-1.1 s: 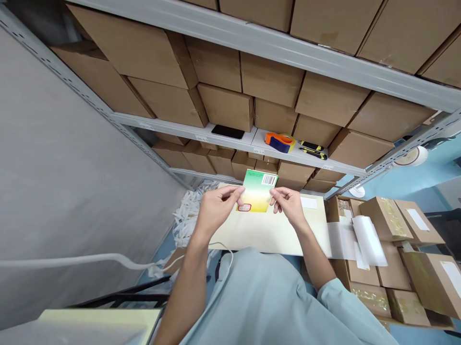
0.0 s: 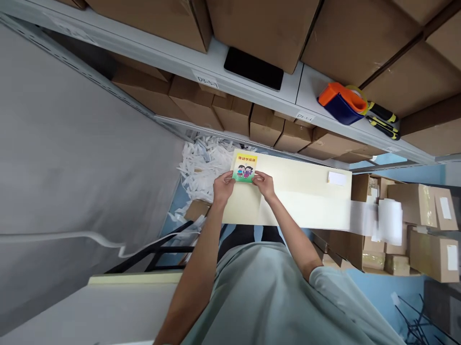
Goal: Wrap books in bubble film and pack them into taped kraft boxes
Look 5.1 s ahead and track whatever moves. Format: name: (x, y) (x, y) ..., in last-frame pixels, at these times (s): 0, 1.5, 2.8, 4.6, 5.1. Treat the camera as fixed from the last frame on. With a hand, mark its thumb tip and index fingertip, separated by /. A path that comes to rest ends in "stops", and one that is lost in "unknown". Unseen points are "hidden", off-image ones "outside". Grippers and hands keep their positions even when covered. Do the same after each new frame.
yellow and green children's book: (245, 168) (252, 166) (252, 166) (241, 165) (247, 205)
roll of bubble film: (390, 221) (396, 217) (388, 211) (389, 215) (389, 215)
left hand: (233, 179)/(234, 172) (267, 201)/(264, 205) unknown
right hand: (250, 177)/(252, 172) (325, 212)/(323, 211) (385, 216)/(391, 211) (245, 177)/(246, 173) (253, 206)/(256, 208)

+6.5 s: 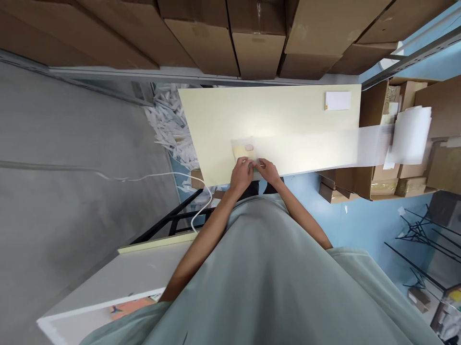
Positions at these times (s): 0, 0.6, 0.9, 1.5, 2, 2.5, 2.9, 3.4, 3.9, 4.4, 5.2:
black and yellow utility knife: hidden hidden hidden hidden hidden outside outside outside (289, 135) (262, 148) (265, 159)
left hand: (251, 164)/(254, 162) (251, 159)/(247, 154) (252, 159)/(247, 150) (249, 158)/(251, 155) (247, 149)/(246, 144) (267, 60)/(276, 50) outside outside (248, 145)/(251, 143) (251, 142)/(249, 143) (251, 141)/(251, 143)
right hand: (254, 163)/(254, 162) (255, 160)/(258, 165) (254, 163)/(254, 165) (248, 170)/(247, 170) (252, 170)/(253, 168) (313, 76)/(306, 78) outside outside (296, 141)/(295, 130) (263, 152)/(263, 142) (267, 168)/(264, 156)

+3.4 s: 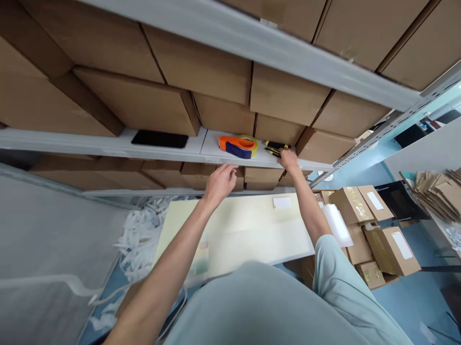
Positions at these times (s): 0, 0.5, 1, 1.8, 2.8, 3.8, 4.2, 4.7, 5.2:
black and yellow utility knife: (275, 151) (250, 231) (226, 246) (227, 258) (226, 267) (224, 267) (228, 309) (242, 250) (267, 168)
left hand: (231, 175)/(238, 169) (211, 245)/(215, 243) (216, 241)/(214, 243) (216, 240)/(215, 243) (221, 249)/(216, 241) (220, 252)/(221, 245) (219, 251)/(221, 244) (219, 236)/(221, 232) (250, 180)/(251, 181)
right hand: (281, 159)/(279, 154) (249, 237)/(249, 228) (222, 250)/(225, 240) (224, 267)/(224, 254) (223, 278)/(225, 264) (224, 280)/(222, 266) (227, 323)/(227, 304) (239, 263)/(243, 247) (270, 175)/(269, 169)

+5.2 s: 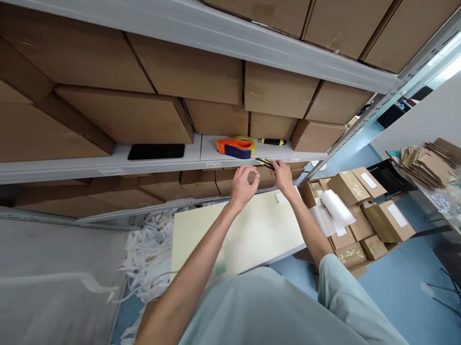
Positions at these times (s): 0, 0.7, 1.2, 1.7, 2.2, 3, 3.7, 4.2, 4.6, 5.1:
yellow and green children's book: (215, 263) (215, 263) (215, 263) (215, 263) (215, 263) (220, 257) (222, 225) (240, 221) (229, 226) (209, 232)
roll of bubble film: (337, 208) (337, 208) (333, 197) (332, 188) (332, 198) stops
black and yellow utility knife: (267, 164) (278, 149) stops
left hand: (256, 175)/(257, 176) (265, 225)/(265, 224) (265, 228)/(266, 229) (261, 207)/(259, 207) (246, 231)/(244, 227) (216, 257)/(213, 260) (210, 226)/(210, 226) (232, 222)/(229, 218) (220, 223)/(218, 223) (195, 241)/(194, 236)
right hand: (271, 169)/(269, 163) (309, 192)/(308, 186) (332, 208)/(341, 195) (334, 198)/(341, 187) (303, 205)/(305, 197) (227, 255)/(229, 254) (228, 218)/(233, 221) (230, 222)/(234, 227) (235, 220)/(233, 228) (215, 232)/(220, 230)

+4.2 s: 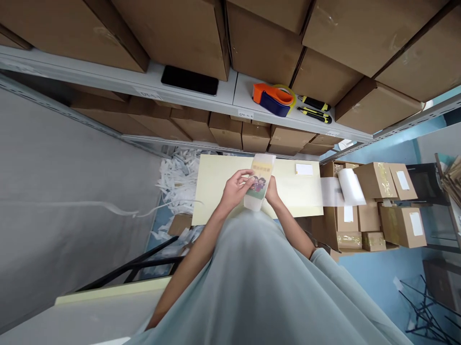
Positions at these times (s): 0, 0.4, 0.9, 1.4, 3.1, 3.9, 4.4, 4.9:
yellow and green children's book: (259, 180) (248, 180) (227, 180) (210, 170) (214, 174) stops
kraft cardboard box with white label: hidden hidden hidden hidden outside outside hidden (161, 324)
left hand: (254, 178)/(251, 174) (242, 175)/(239, 175) (216, 184)/(215, 178) (202, 179)/(202, 172) outside outside unknown
right hand: (251, 178)/(252, 183) (256, 178)/(252, 184) (234, 182)/(238, 181) (214, 178)/(216, 174) outside outside outside (248, 230)/(251, 203)

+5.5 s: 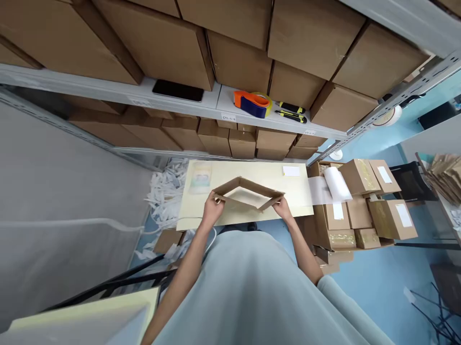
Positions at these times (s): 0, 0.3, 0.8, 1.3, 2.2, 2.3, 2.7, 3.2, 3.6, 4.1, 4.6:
kraft cardboard box with white label: (249, 194) (244, 194) (237, 192) (242, 187) (251, 184) (251, 186) (244, 184) (252, 188) (249, 190) (244, 188) (244, 188)
orange and blue tape dispenser: (253, 103) (253, 103) (253, 103) (253, 103) (253, 103) (253, 103) (253, 103) (253, 103) (253, 103) (244, 99) (245, 98)
left hand: (226, 198)/(223, 191) (223, 199)/(225, 191) (220, 194)/(221, 193) (230, 198)/(231, 196) (239, 188)/(236, 184) (238, 186)/(235, 185) (232, 180)/(228, 182) (245, 187)/(244, 186) (246, 189)/(241, 187) (244, 107)/(247, 98) (239, 133)/(241, 127)
right hand: (272, 202)/(271, 195) (267, 200)/(266, 193) (268, 200)/(266, 202) (262, 191)/(264, 186) (262, 189)/(263, 184) (261, 187)/(262, 184) (256, 181)/(258, 181) (271, 184)/(271, 184) (265, 184)/(266, 183) (249, 109)/(250, 100) (251, 114)/(252, 105)

